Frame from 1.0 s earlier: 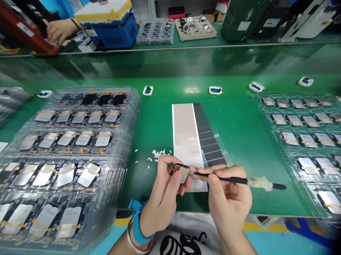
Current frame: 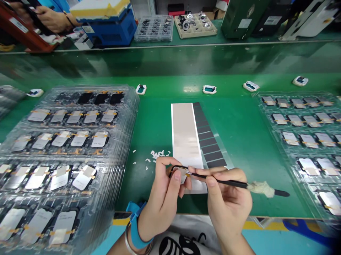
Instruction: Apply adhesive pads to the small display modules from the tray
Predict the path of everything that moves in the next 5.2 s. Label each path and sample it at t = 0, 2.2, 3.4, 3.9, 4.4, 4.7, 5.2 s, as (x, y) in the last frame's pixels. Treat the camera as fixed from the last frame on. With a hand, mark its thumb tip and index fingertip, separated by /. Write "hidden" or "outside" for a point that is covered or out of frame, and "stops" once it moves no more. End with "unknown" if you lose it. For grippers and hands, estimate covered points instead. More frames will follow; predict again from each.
black tweezers with taped handle: (238, 184) hidden (214, 213) (208, 209) (206, 208) (210, 185) (178, 154)
small display module: (179, 174) hidden (72, 99) stops
small display module: (85, 98) hidden (176, 182) (173, 183) (175, 183) (179, 189) (181, 196)
left hand: (177, 170)/(181, 170) (90, 88)/(83, 85) (186, 179)/(186, 185) (182, 178)/(185, 183) (184, 178)/(188, 182) (189, 186)/(193, 193) (186, 194)/(190, 195)

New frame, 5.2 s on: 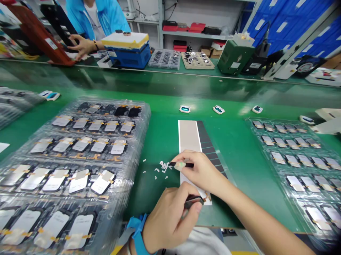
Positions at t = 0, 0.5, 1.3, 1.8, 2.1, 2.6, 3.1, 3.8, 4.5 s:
black tweezers with taped handle: (186, 165) (211, 170) (210, 183) (240, 183) (236, 210) (234, 207) (251, 189) (242, 184) (241, 188)
small display module: (194, 202) (180, 187) (180, 181) (183, 183) (191, 187) (191, 186) (196, 186) (191, 184) (192, 185)
small beige adhesive pad: hidden hidden hidden hidden hidden hidden (204, 183) (197, 181) (195, 183)
left hand: (196, 202)/(199, 203) (178, 185)/(178, 187) (182, 179)/(179, 181) (183, 181)/(184, 185) (193, 187)/(194, 187) (192, 187)/(193, 188) (204, 179)/(194, 182) (192, 180)/(189, 180) (189, 178)/(191, 182)
right hand: (179, 166)/(173, 167) (184, 178)/(187, 185) (185, 178)/(185, 184) (224, 179)/(211, 190) (212, 203)/(210, 204) (216, 204)/(212, 203) (232, 183)/(239, 184) (225, 179)/(231, 180) (219, 182)/(227, 185)

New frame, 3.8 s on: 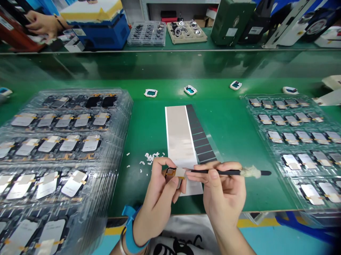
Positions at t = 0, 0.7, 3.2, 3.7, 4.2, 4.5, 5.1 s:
black tweezers with taped handle: (230, 172) (228, 177) hidden hidden (229, 188) (232, 186) (225, 216)
small display module: (175, 175) (175, 177) (58, 94) hidden hidden hidden (71, 100)
small display module: (93, 101) (93, 101) (93, 101) (93, 101) (91, 97) (89, 94) (170, 189)
left hand: (177, 171)/(173, 171) (172, 170)/(175, 173) (79, 96)/(74, 90) (84, 103)/(81, 94) (99, 95)/(92, 95) (89, 87)/(98, 98) (174, 183)/(182, 186)
right hand: (211, 167)/(218, 168) (205, 171)/(213, 174) unknown

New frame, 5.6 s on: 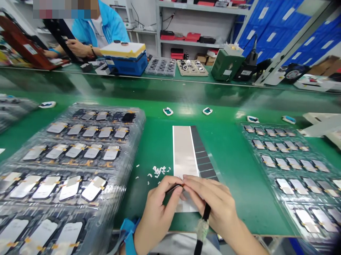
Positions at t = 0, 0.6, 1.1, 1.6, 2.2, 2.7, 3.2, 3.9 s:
black tweezers with taped handle: (206, 215) (204, 197) (177, 166) (180, 168) (192, 169) (189, 175) (188, 179) (217, 210)
small display module: (173, 188) (173, 191) (186, 203) (178, 197) (167, 185) (168, 185) (166, 185) (178, 187)
left hand: (180, 187)/(185, 187) (180, 187)/(184, 191) (190, 202)/(195, 207) (181, 196)/(184, 196) (170, 181)/(169, 184) (168, 181)/(166, 180) (169, 180)/(165, 179) (181, 186)/(181, 187)
right hand: (189, 189)/(183, 183) (187, 181)/(184, 186) (164, 171)/(170, 176) (168, 171)/(170, 174) (172, 178)/(175, 187) (171, 178)/(172, 183) (171, 178)/(170, 183) (199, 206)/(195, 209)

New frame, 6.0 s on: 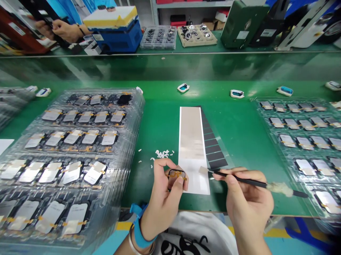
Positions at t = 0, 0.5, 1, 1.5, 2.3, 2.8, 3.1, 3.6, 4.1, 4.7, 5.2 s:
black tweezers with taped handle: (256, 183) (246, 178) (232, 180) (232, 180) (239, 182) (245, 165) (244, 168) (252, 179) (253, 180) (260, 181) (220, 208)
small display module: (176, 177) (178, 179) (180, 180) (180, 180) (177, 183) (184, 180) (150, 145) (102, 94) (104, 96) (106, 99) (106, 99)
small display module: (124, 100) (124, 100) (124, 100) (124, 100) (124, 100) (124, 100) (124, 100) (124, 100) (127, 99) (146, 191) (183, 183)
small beige adhesive pad: (204, 171) (194, 175) (182, 178) (182, 177) (178, 180) hidden hidden hidden hidden hidden hidden
left hand: (179, 173)/(174, 171) (177, 173)/(174, 171) (175, 172)/(177, 173) (175, 172)/(177, 173) (185, 175)/(176, 175) (184, 175)/(185, 178) unknown
right hand: (228, 174)/(237, 178) (220, 174)/(227, 175) (206, 176)/(213, 178) (207, 176)/(214, 178) (214, 175)/(221, 176) (218, 165)/(217, 165) (217, 167)/(213, 168) (221, 172)/(224, 172) (222, 173)/(223, 174) (228, 172)/(228, 170) (204, 187)/(202, 185)

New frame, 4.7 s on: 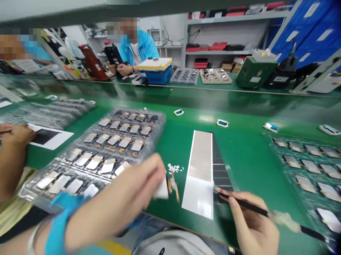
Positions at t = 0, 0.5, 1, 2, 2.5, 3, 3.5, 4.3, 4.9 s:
black tweezers with taped handle: (261, 211) (220, 228) (208, 228) (184, 174) (208, 174) (211, 185) (205, 191) (262, 200) (265, 200)
small display module: (162, 187) (188, 197) (188, 198) (196, 212) (180, 190) (180, 189) (180, 190) (196, 210) (210, 207)
white sheet of beige adhesive pads: (200, 169) (200, 169) (200, 169) (200, 169) (200, 169) (200, 169) (200, 169) (190, 164) (191, 162)
left hand: (162, 169)/(159, 188) (194, 196)/(198, 198) (193, 198)/(198, 198) (194, 214)/(200, 214) (181, 188)/(181, 189) (180, 188)/(182, 189) (182, 187)/(182, 189) (196, 211)/(204, 210) (210, 209)/(219, 208)
right hand: (231, 197)/(231, 195) (207, 206)/(205, 201) (205, 203)/(198, 192) (187, 176)/(175, 173) (183, 183)/(188, 190) (184, 184)/(185, 190) (184, 186)/(184, 192) (259, 194)/(238, 195) (240, 198)/(245, 197)

